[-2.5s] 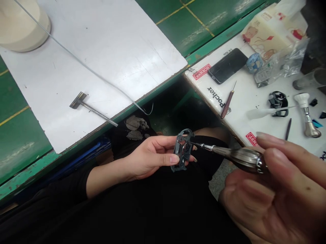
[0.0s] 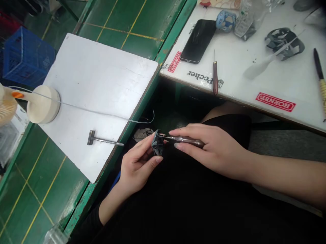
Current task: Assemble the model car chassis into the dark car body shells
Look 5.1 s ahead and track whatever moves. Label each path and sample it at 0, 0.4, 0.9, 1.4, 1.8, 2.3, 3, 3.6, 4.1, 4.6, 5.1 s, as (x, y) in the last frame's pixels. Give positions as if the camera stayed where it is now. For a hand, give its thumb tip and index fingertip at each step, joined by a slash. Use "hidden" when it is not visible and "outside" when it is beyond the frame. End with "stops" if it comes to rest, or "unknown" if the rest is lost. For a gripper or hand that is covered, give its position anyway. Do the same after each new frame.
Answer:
dark car body shell: (158, 144) (167, 161) (171, 154) (175, 158) (176, 159) (178, 150) (166, 136) (177, 135) (187, 139) (181, 143) (183, 154)
silver metal-handled scraper: (183, 140) (189, 157) (193, 153) (191, 158) (188, 158) (202, 141) (289, 86) (288, 75) stops
left hand: (163, 159)/(158, 134) (169, 178)/(173, 155) (174, 170)/(172, 144) (178, 175)/(178, 150) (178, 175)/(181, 152) (184, 169)/(173, 134) (165, 137)/(165, 126) (189, 145)/(178, 123) (189, 150)/(185, 138) (182, 152)/(175, 140) (187, 171)/(175, 157)
right hand: (178, 143)/(167, 137) (193, 167)/(177, 155) (184, 153)/(176, 152) (191, 161)/(185, 157) (187, 155)/(182, 159) (196, 146)/(195, 147) (280, 89)/(282, 76) (210, 120)/(207, 117) (190, 123)/(192, 134) (191, 143)/(189, 146) (197, 169)/(190, 170)

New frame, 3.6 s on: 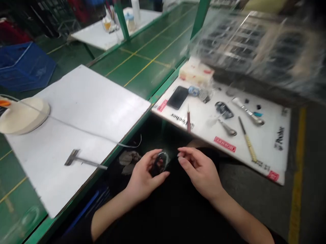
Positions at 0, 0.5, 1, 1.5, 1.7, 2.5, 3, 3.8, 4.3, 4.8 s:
dark car body shell: (159, 164) (167, 168) (162, 171) (162, 181) (162, 182) (168, 177) (168, 177) (168, 173) stops
left hand: (168, 174)/(161, 153) (168, 178)/(166, 167) (162, 180)/(157, 168) (164, 198)/(156, 184) (164, 198)/(154, 188) (162, 173)/(162, 168) (164, 173)/(162, 168) (165, 178)/(163, 171) (163, 173)/(162, 169) (164, 173)/(162, 169)
right hand: (184, 154)/(183, 151) (170, 155)/(171, 164) (170, 171)/(168, 174) (172, 196)/(167, 197) (172, 196)/(168, 196) (169, 159)/(170, 166) (169, 160)/(170, 165) (172, 159)/(172, 164) (172, 160)/(172, 168) (172, 160)/(172, 167)

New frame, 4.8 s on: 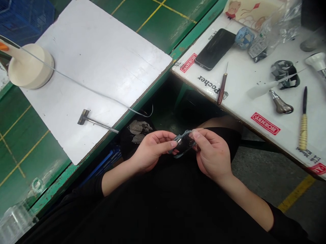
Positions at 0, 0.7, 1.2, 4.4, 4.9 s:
dark car body shell: (183, 144) (182, 145) (175, 151) hidden hidden
dark car body shell: hidden hidden hidden outside (186, 132)
left hand: (181, 144)/(177, 139) (179, 141)/(178, 138) (179, 151)/(176, 139) (180, 141)/(179, 131) (187, 133)/(186, 127)
right hand: (193, 130)/(191, 139) (192, 129)/(190, 136) (179, 135)/(179, 142) outside (186, 133)/(184, 118)

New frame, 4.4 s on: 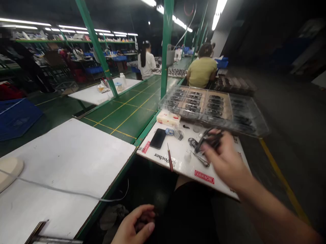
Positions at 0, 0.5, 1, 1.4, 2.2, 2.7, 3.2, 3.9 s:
dark car body shell: (210, 140) (156, 212) (140, 211) (136, 222) (143, 220) (136, 222) (134, 231) (125, 227)
brown-handled needle file: (170, 157) (170, 157) (170, 159) (173, 165) (174, 167) (164, 203) (159, 218) (141, 225)
left hand: (154, 224)/(154, 210) (154, 213)/(155, 205) (134, 209)/(142, 203) (130, 213)/(139, 207) (140, 217)/(143, 215) (129, 225)/(135, 216) (127, 235)/(134, 227) (129, 241)/(122, 236)
right hand: (203, 143)/(206, 132) (154, 213)/(154, 193) (170, 173)/(170, 164) (172, 176)/(173, 173) (173, 173)/(175, 174) (166, 215)/(166, 215) (163, 225)/(162, 220) (155, 236)/(140, 221)

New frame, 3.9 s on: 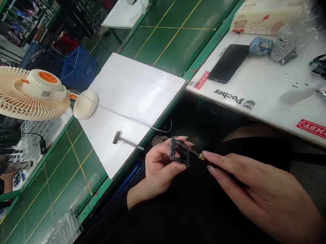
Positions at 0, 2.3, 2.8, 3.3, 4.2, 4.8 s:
left hand: (186, 164)/(176, 157) (186, 168)/(175, 141) (184, 162)/(172, 140) (187, 167)/(174, 142) (188, 168)/(177, 142) (189, 167)/(177, 142)

